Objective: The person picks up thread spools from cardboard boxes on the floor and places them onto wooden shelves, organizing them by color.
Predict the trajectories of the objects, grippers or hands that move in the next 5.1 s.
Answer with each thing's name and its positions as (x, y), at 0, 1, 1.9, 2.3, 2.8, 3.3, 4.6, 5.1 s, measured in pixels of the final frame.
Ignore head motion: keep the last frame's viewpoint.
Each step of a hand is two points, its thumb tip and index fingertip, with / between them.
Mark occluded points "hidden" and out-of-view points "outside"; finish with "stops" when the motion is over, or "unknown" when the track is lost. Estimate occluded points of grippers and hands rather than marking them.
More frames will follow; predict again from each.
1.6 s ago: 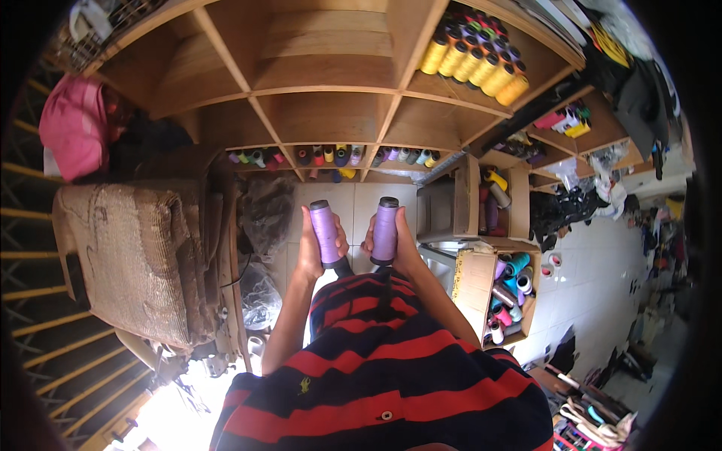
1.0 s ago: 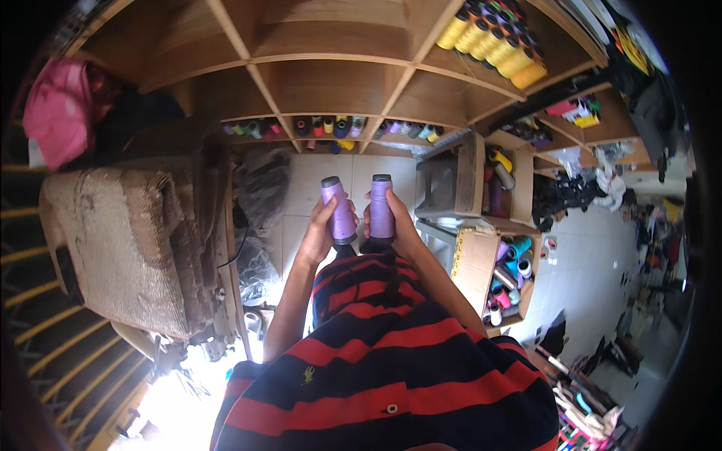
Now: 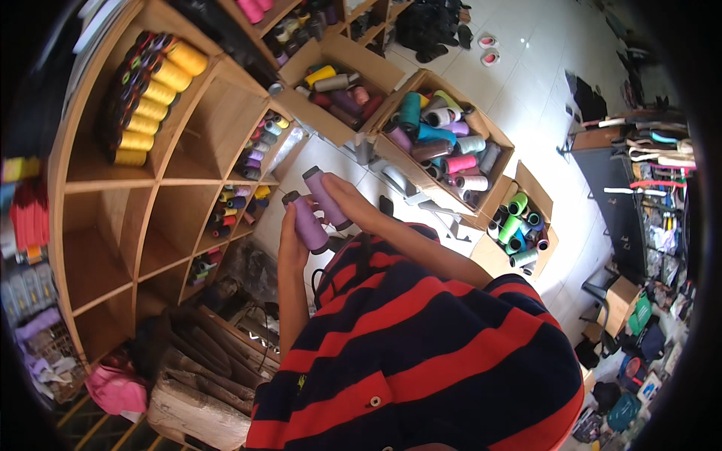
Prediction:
purple thread spool: (306, 223) (395, 177) (416, 162) (414, 165) (399, 163) (438, 170) (483, 208) (456, 220)
purple thread spool: (327, 198) (410, 166) (431, 160) (432, 168) (423, 168) (456, 180) (490, 214) (469, 220)
left hand: (288, 202)/(309, 200) (382, 141)/(404, 157) (417, 125)/(431, 142) (421, 127)/(435, 148) (395, 127)/(428, 155) (448, 136)/(458, 166) (491, 175)/(494, 197) (464, 190)/(465, 204)
right hand: (326, 177)/(312, 183) (472, 182)/(474, 177) (519, 230)/(522, 228) (502, 234)/(503, 227) (470, 233)/(469, 229) (495, 258)/(494, 255) (529, 258)/(537, 255) (520, 248)/(531, 238)

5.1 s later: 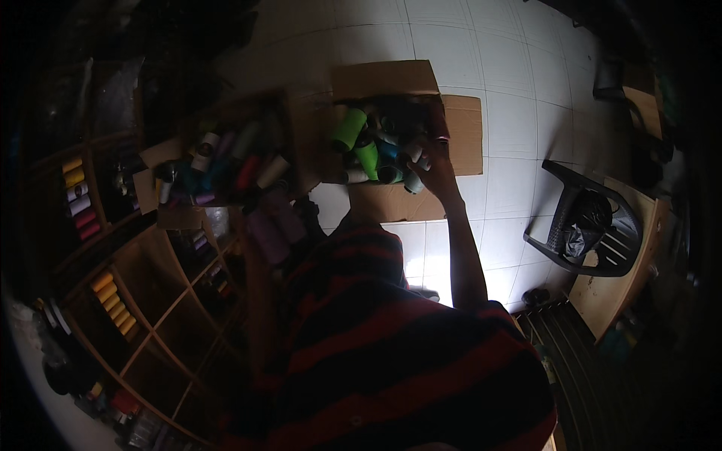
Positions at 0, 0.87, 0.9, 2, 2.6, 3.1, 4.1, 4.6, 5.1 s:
purple thread spool: (267, 237) (218, 268) (214, 270) (182, 307) (136, 289) (156, 267) (187, 341) (203, 380) (197, 386)
purple thread spool: (288, 219) (228, 246) (224, 249) (183, 287) (131, 268) (158, 244) (183, 324) (199, 356) (175, 365)
lilac thread spool: hidden (191, 212) (191, 212) (168, 215) (118, 266) (147, 208) (229, 145) (171, 353) hidden
left hand: (244, 214)/(279, 203) (203, 253)/(225, 237) (201, 255)/(221, 240) (178, 300)/(181, 286) (139, 277)/(142, 255) (150, 263)/(155, 242) (183, 333)/(182, 316) (199, 372)/(194, 359) (192, 386)/(192, 376)
right hand: (412, 163)/(418, 140) (321, 176)/(318, 167) (315, 180)/(312, 170) (190, 183)/(195, 182) (160, 225)/(158, 229) (186, 155)/(191, 159) (235, 118)/(244, 90) (208, 339)/(208, 334) (183, 365)/(179, 355)

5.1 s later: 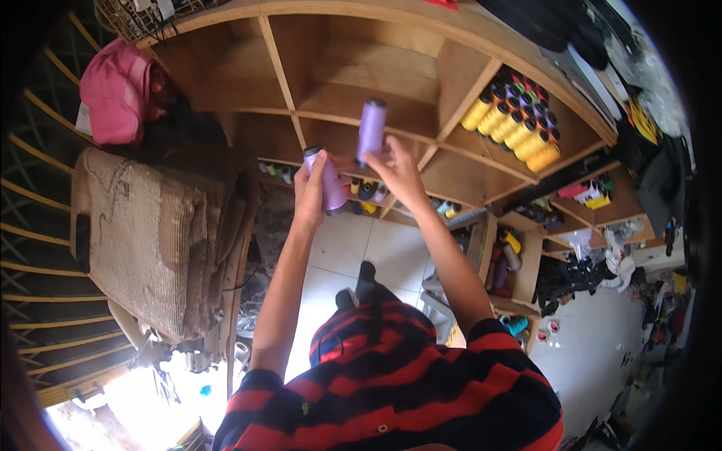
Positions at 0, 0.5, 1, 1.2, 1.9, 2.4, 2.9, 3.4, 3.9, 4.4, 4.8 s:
purple thread spool: (326, 180) (319, 159) (300, 168) (306, 164) (331, 103) (362, 33) (364, 29) (357, 28) (362, 33) stops
purple thread spool: (370, 133) (347, 35) (343, 34) (357, 38) (341, 30) stops
left hand: (322, 151)/(335, 159) (319, 144)/(327, 153) (307, 162)/(316, 169) (313, 158)/(323, 166) (319, 102)/(329, 95) (341, 118)/(342, 108) (334, 117)/(342, 113) (332, 120)/(338, 115) (345, 139)/(348, 123) (346, 142)/(346, 114) (412, 268)/(415, 260)
right hand: (364, 156)/(376, 151) (337, 50)/(347, 41) (336, 25)/(344, 28) (351, 31)/(361, 28) (338, 126)/(348, 109) (360, 39)/(371, 34) (363, 34)/(370, 30) (361, 35)/(367, 25) (361, 64)/(371, 54) (421, 263)/(425, 256) (440, 374)/(442, 371)

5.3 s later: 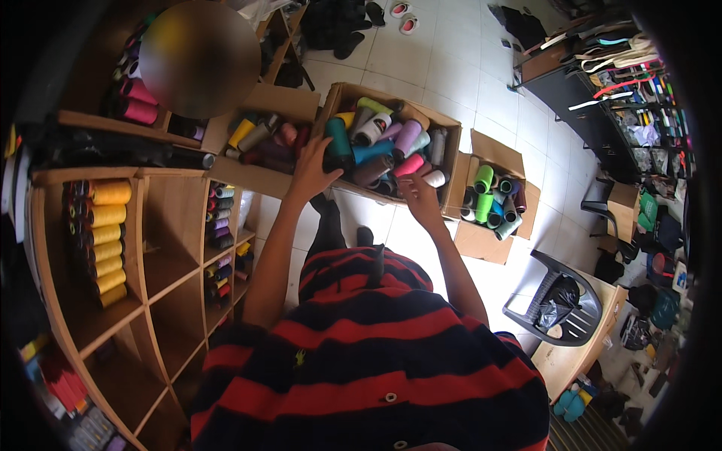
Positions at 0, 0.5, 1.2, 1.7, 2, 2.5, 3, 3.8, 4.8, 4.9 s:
left hand: (341, 170)/(332, 138) (356, 171)/(354, 135) (128, 275)/(106, 283) (120, 273)/(95, 286) (121, 275)/(97, 286) (107, 264)/(87, 272) (114, 258)/(91, 266) (107, 244)/(88, 253) (113, 250)/(86, 261) (109, 251)/(86, 261)
right hand: (402, 184)/(402, 179) (377, 148)/(377, 140) (356, 156)/(351, 149) (150, 225)/(128, 220) (122, 216)/(94, 208) (110, 231)/(89, 219) (107, 235)/(87, 221) (106, 241)/(87, 219) (106, 241)/(95, 216) (107, 240)/(95, 217)

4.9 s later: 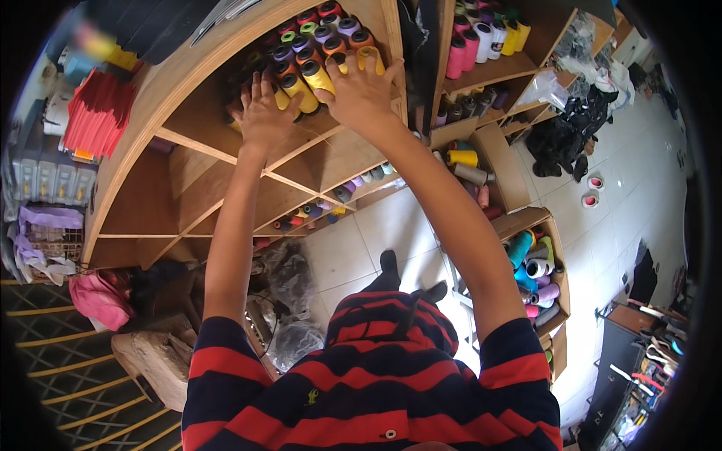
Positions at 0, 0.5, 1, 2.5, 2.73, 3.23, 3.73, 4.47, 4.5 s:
dark teal thread spool: (519, 247) (519, 247) (519, 247) (519, 247) (519, 247) (519, 247) (514, 255) (505, 257) (504, 257)
left hand: (301, 95)/(265, 70) (276, 66)/(255, 52) (285, 69)/(267, 50) (234, 49)/(229, 40) (317, 49)/(310, 28) (491, 259)/(510, 243) (497, 264)/(522, 235) (488, 253)/(494, 239) (486, 253)/(492, 239)
right hand: (321, 90)/(333, 61) (328, 96)/(334, 62) (331, 99)/(335, 62) (309, 99)/(308, 61) (362, 146)/(369, 111) (499, 300)/(515, 288) (498, 306)/(514, 292) (536, 286)/(542, 284) (538, 280)/(544, 279)

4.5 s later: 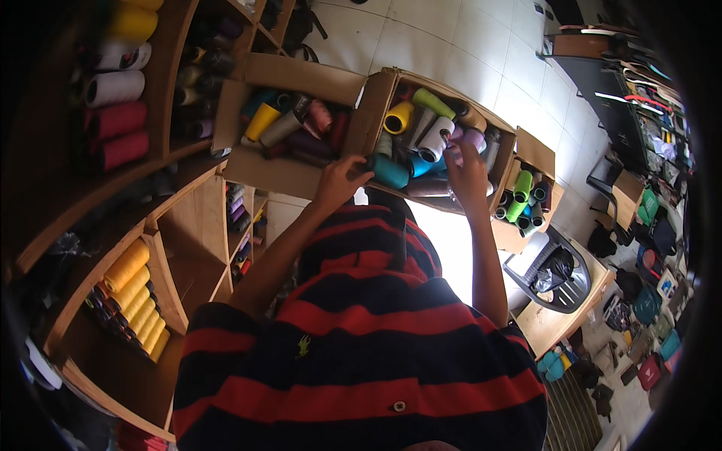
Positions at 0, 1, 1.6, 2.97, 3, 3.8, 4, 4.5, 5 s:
pale lime green thread spool: (433, 104) (439, 104) (477, 151) (488, 152) (485, 146) (483, 120) (496, 149) (484, 171) (504, 162)
left hand: (369, 176)/(362, 159) (314, 181)/(314, 157) (364, 135)/(366, 124) (431, 144)/(430, 122) (434, 149)/(434, 126) (403, 188)/(410, 172) (390, 215)/(394, 197) (456, 174)/(457, 155) (462, 139)/(449, 125)
right hand: (445, 153)/(452, 142) (420, 105)/(428, 95) (482, 167)/(489, 168) (499, 156)/(505, 148) (498, 151)/(509, 142) (482, 149)/(483, 130) (498, 160)/(494, 154) (477, 181)/(493, 173) (504, 165)/(514, 159)

